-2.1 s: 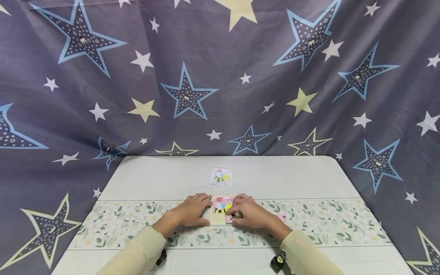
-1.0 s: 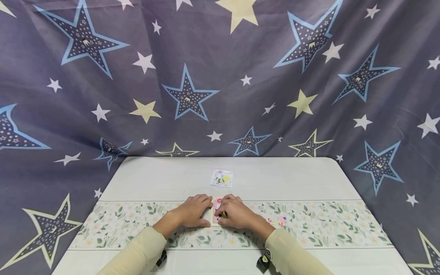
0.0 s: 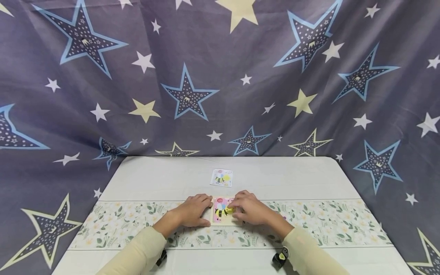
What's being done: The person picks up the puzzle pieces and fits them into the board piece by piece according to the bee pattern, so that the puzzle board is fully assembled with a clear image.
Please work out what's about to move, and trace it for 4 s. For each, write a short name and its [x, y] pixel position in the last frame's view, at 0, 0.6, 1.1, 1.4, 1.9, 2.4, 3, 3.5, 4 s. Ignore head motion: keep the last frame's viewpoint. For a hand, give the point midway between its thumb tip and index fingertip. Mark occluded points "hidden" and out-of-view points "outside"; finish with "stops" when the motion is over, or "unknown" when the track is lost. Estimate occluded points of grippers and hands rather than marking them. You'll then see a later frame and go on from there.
pink puzzle piece with bee belly: [268, 220] [268, 220] [268, 220] [269, 222] [268, 221] [263, 219] [248, 218] [238, 219] [230, 217]
right hand: [225, 210] [249, 205] [259, 215] [261, 220] [261, 222] [255, 217] [240, 216] [232, 217] [224, 216]

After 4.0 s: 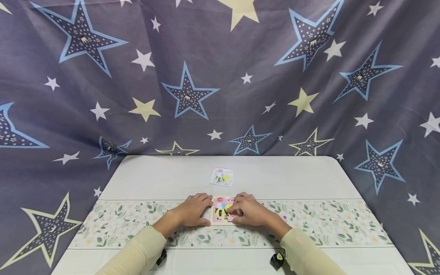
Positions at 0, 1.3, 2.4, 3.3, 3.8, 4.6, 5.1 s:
pink puzzle piece with orange patch: [284, 218] [284, 218] hidden [283, 220] [283, 221] [270, 216] [255, 215]
right hand: [224, 216] [220, 216] [254, 209] [274, 217] [275, 218] [262, 213] [248, 212]

